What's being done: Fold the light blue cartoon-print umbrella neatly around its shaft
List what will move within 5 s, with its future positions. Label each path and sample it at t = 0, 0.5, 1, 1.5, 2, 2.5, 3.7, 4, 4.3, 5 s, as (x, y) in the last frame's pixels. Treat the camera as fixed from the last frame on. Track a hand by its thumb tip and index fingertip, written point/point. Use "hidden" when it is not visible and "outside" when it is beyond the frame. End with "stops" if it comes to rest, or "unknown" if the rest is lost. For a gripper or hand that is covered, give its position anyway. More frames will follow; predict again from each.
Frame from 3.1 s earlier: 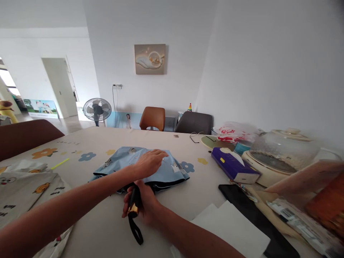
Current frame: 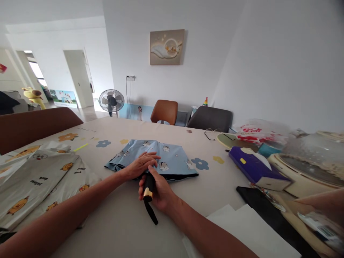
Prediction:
left hand: (154, 161)/(157, 168) (154, 162)/(156, 169) (153, 162)/(156, 168) (154, 163)/(158, 167) (144, 153)/(146, 148) (139, 156)/(139, 150) (150, 167)/(158, 161) (147, 166)/(156, 153) (140, 157)/(140, 146) (134, 158)/(135, 153)
right hand: (153, 163)/(144, 176) (147, 170)/(144, 177) (147, 168)/(143, 179) (147, 171)/(144, 178) (148, 172)/(145, 178) (150, 169)/(150, 174) (150, 166)/(147, 178) (151, 170)/(150, 177) (154, 168)/(153, 173) (153, 168)/(152, 172)

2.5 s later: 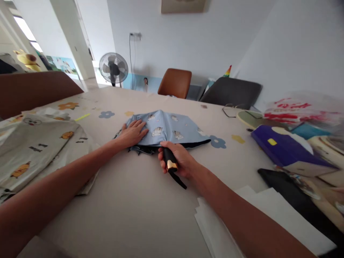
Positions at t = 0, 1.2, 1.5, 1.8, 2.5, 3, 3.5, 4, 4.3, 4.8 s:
light blue cartoon-print umbrella: (164, 133) (162, 134) (164, 132) (169, 132) (167, 131) (173, 135) (176, 136) (172, 131) (168, 131) (172, 132)
left hand: (146, 130)/(146, 124) (159, 142)/(169, 136) (156, 141)/(167, 127) (148, 131)/(147, 119) (140, 132)/(141, 127) (196, 126)/(203, 126) (209, 119)/(210, 121) (147, 104)/(150, 104) (132, 125)/(142, 125) (172, 132)/(176, 135)

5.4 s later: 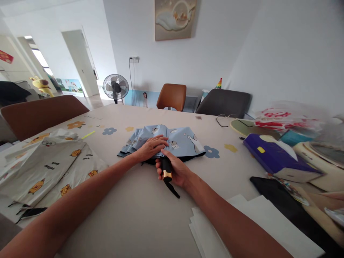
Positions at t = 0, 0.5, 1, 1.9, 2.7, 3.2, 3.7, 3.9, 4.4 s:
left hand: (164, 145)/(168, 147) (164, 147)/(170, 143) (136, 127)/(136, 135) unknown
right hand: (162, 149)/(157, 160) (159, 160)/(158, 162) (158, 159)/(159, 163) (158, 160)/(158, 163) (157, 160)/(157, 162) (156, 161)/(155, 163) stops

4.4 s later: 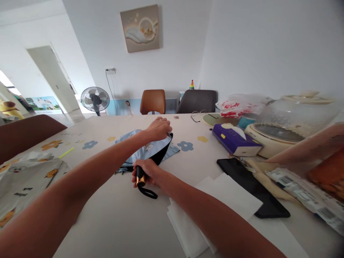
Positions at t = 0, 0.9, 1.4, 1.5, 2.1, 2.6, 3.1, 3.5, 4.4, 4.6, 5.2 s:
light blue cartoon-print umbrella: (144, 150) (140, 148) (140, 148) (139, 149) (139, 147) (137, 148) (136, 149) (140, 149) (139, 150) (141, 145) (141, 148)
left hand: (164, 131)/(165, 135) (110, 151)/(117, 150) (109, 148)/(122, 150) (115, 144)/(131, 143) (137, 155)/(148, 153) (138, 155)/(146, 154) (128, 146)/(137, 140) (136, 131)/(137, 130) (146, 146)/(133, 145) (146, 144)/(138, 151) (140, 148)/(137, 153)
right hand: (134, 165)/(134, 166) (132, 165)/(133, 168) (133, 166)/(134, 167) (133, 166)/(134, 167) (137, 153)/(133, 162) (136, 155)/(133, 164) (132, 163)/(133, 168) (132, 163)/(133, 170) (133, 165)/(134, 166) (135, 165)/(137, 165) (131, 158)/(128, 165)

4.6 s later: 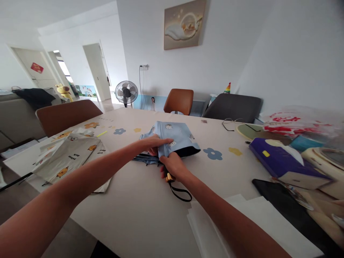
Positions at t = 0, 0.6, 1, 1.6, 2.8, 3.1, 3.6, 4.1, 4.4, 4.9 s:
left hand: (173, 142)/(162, 147) (166, 145)/(161, 149) (167, 145)/(163, 149) (173, 132)/(174, 130) (138, 138)/(140, 139) (136, 135)/(137, 136) (164, 145)/(170, 146) (164, 148)/(169, 151) (164, 148)/(168, 153) (159, 143)/(163, 139)
right hand: (160, 160)/(161, 160) (157, 152)/(154, 158) (156, 153)/(153, 160) (156, 157)/(157, 161) (154, 158)/(155, 162) (154, 159)/(155, 162) (154, 159)/(153, 161) (165, 148)/(155, 160) (156, 154)/(155, 161) (155, 159)/(154, 162)

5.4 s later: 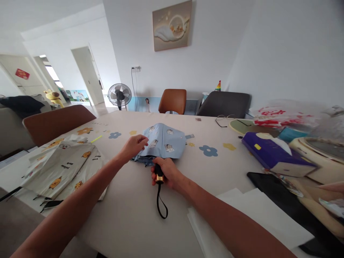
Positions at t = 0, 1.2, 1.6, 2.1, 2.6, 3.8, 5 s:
light blue cartoon-print umbrella: (161, 143) (161, 142) (167, 146) (170, 146) (158, 144) (158, 146) (158, 148)
left hand: (148, 140)/(149, 142) (161, 146)/(159, 148) (160, 142)/(154, 136) (180, 137)/(186, 137) (137, 131)/(139, 130) (149, 126)/(147, 125) (142, 128)/(140, 132)

